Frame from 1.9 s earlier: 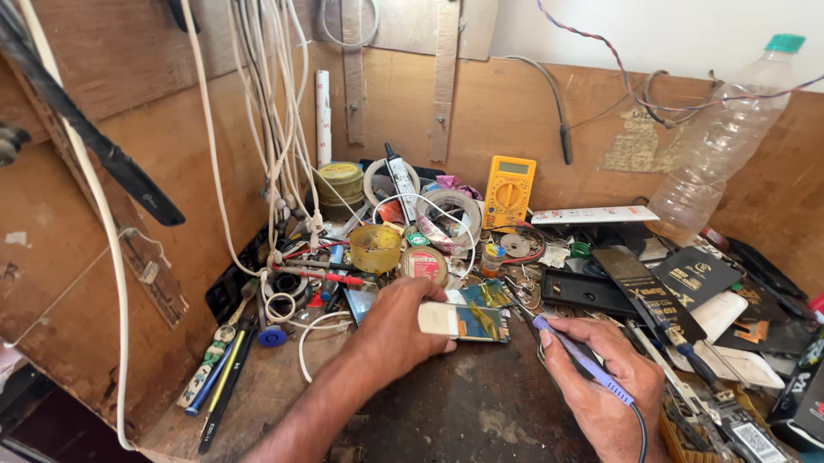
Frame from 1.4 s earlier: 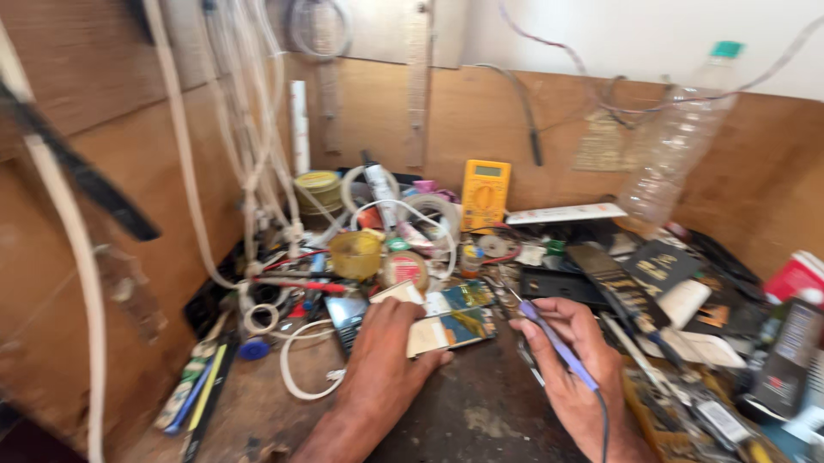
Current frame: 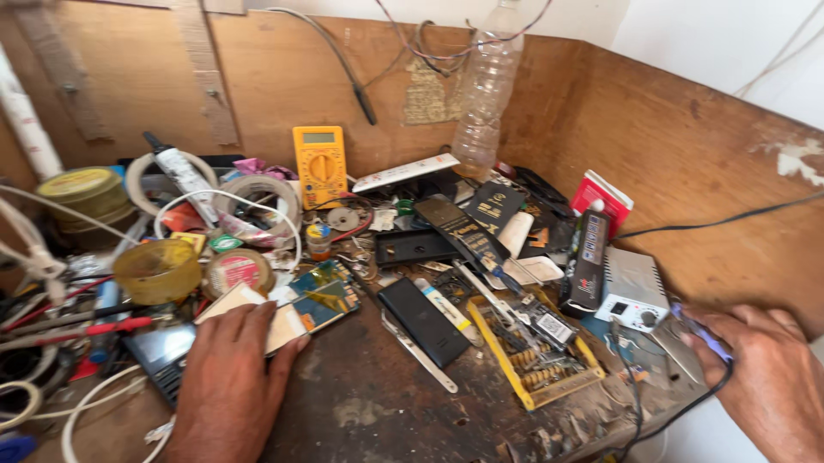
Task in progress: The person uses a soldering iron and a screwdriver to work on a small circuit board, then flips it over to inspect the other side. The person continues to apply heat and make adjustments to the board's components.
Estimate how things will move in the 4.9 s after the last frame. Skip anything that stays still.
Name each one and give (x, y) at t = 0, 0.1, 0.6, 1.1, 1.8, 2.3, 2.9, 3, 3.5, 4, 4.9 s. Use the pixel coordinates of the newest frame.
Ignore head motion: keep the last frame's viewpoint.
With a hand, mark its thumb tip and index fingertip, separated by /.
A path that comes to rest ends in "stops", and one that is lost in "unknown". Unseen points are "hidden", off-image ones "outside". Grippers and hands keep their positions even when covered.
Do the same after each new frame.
left hand: (301, 341)/(268, 303) (303, 339)/(268, 302) (307, 338)/(276, 300) (310, 341)/(280, 304) (310, 338)/(280, 298) (309, 339)/(281, 308) (310, 341)/(280, 308) (308, 342)/(282, 311) (310, 338)/(279, 308) (309, 341)/(279, 320) (307, 342)/(277, 318)
right hand: (697, 340)/(694, 316) (694, 339)/(685, 307) (425, 342)/(420, 291) (332, 303)/(339, 293) (336, 297)/(341, 294) (346, 321)/(338, 286) (355, 315)/(337, 305) (349, 318)/(333, 311) (365, 306)/(360, 290) (340, 316)/(335, 307) (351, 343)/(337, 294)

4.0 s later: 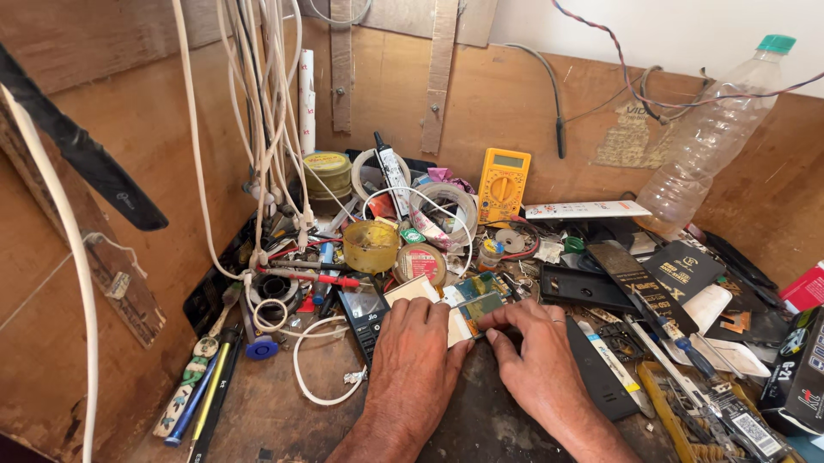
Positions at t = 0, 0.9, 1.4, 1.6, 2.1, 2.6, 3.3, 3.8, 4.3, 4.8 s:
left hand: (465, 349)/(444, 320) (464, 348)/(442, 317) (465, 350)/(443, 315) (465, 349)/(445, 319) (466, 348)/(448, 299) (450, 353)/(467, 279) (447, 359)/(458, 275) (455, 347)/(440, 267) (453, 347)/(436, 270) (450, 346)/(438, 274)
right hand: (493, 334)/(489, 324) (504, 365)/(498, 313) (504, 327)/(503, 297) (491, 358)/(492, 306) (494, 380)/(498, 314) (493, 382)/(503, 312) (481, 368)/(487, 305) (478, 367)/(487, 303) (475, 377)/(479, 311) (483, 372)/(488, 308)

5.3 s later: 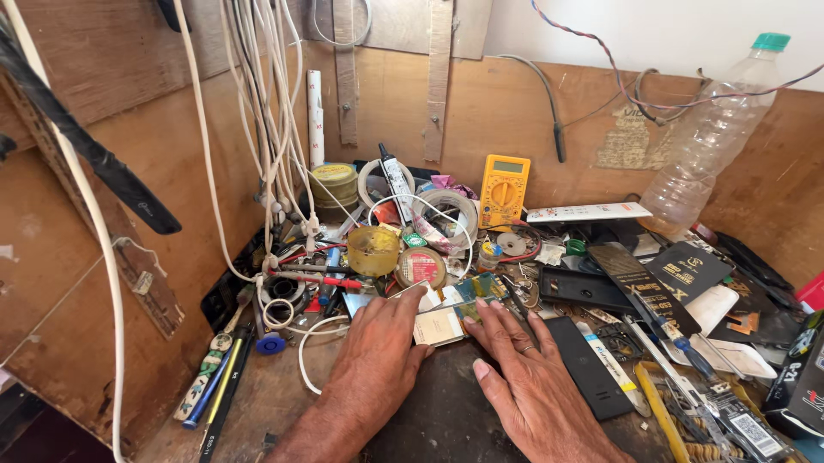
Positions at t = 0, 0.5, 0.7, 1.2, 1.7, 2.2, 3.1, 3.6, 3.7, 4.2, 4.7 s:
phone circuit board with attached display: (461, 320) (467, 318) (468, 317) (479, 311) (479, 318) (488, 307) (481, 304) (481, 305) (481, 305) (490, 304) (486, 299)
left hand: (423, 354)/(420, 285) (453, 337)/(442, 275) (475, 332)/(457, 268) (489, 329)/(485, 287) (488, 338)/(472, 283) (494, 327)/(470, 265) (495, 318)/(474, 279) (498, 320)/(475, 280) (502, 324)/(475, 283) (500, 329)/(477, 283) (481, 271)/(500, 279)
right hand: (479, 363)/(484, 306) (491, 361)/(478, 320) (496, 359)/(488, 313) (510, 351)/(512, 299) (559, 326)/(558, 299) (541, 315)/(541, 297) (525, 292)/(510, 309) (522, 294)/(508, 311) (522, 295)/(507, 311) (519, 291)/(512, 303) (756, 423)/(789, 412)

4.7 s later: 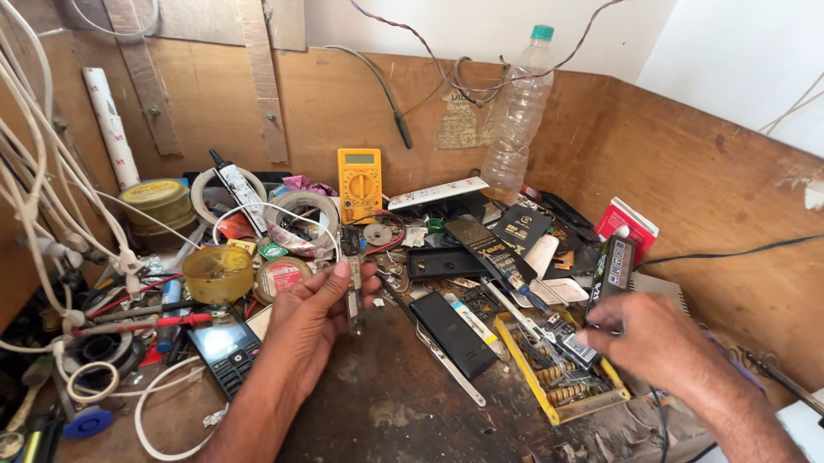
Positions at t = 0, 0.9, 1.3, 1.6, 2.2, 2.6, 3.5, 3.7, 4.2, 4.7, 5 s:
phone circuit board with attached display: (354, 293) (349, 288) (348, 287) (339, 285) (329, 285) (328, 286) (335, 291) (339, 292) (342, 298) (340, 303) (342, 304)
black phone battery with white label: (581, 347) (618, 277) (467, 270) (404, 242) (385, 234) (379, 236) (358, 273) (349, 285) (348, 293) stops
left hand: (342, 267)/(365, 270) (314, 266)/(361, 257) (317, 269)/(358, 262) (312, 267)/(347, 261) (302, 271)/(329, 267) (301, 272)/(326, 268) (307, 271)/(335, 267) (310, 269)/(337, 270) (317, 268)/(356, 275) stops
right hand: (577, 336)/(596, 320) (625, 260)/(631, 266) (483, 264)/(473, 246) (414, 249)/(404, 223) (386, 249)/(391, 234) (385, 251)/(382, 237) (373, 269)/(363, 240) (365, 276)/(358, 254) (359, 281)/(356, 264) (356, 329)/(349, 274) (357, 328)/(350, 275)

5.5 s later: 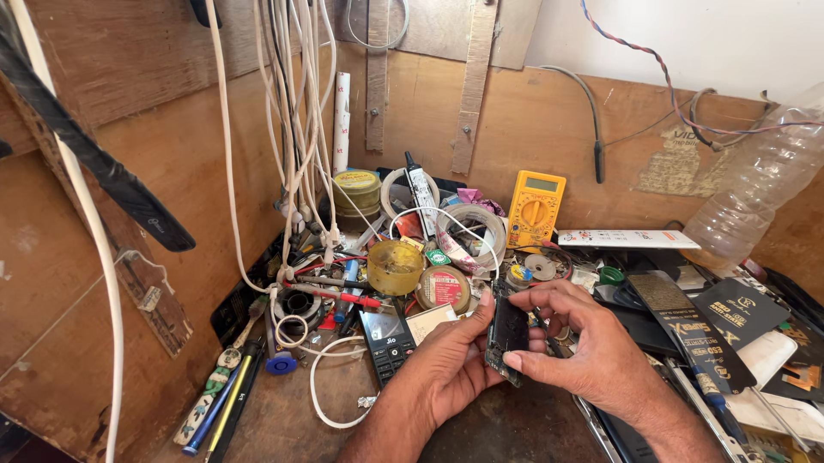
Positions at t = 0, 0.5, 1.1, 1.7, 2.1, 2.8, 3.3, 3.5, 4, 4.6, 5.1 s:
phone circuit board with attached display: (498, 334) (499, 336) (498, 340) (529, 299) (543, 285) (546, 290) (544, 290) (542, 292) stops
left hand: (484, 293)/(520, 314) (484, 293)/(517, 316) (480, 294)/(509, 315) (490, 256)/(510, 302) (486, 253)/(473, 278) (550, 269)/(561, 265) (548, 269)/(557, 264) (546, 272)/(556, 266) (547, 273)/(555, 267) (543, 273)/(553, 266) (541, 272)/(548, 265)
right hand: (514, 364)/(516, 307) (513, 363)/(510, 308) (501, 356)/(510, 307) (566, 289)/(533, 277) (594, 277)/(542, 272) (593, 274)/(544, 266) (591, 276)/(545, 267) (587, 276)/(540, 269) stops

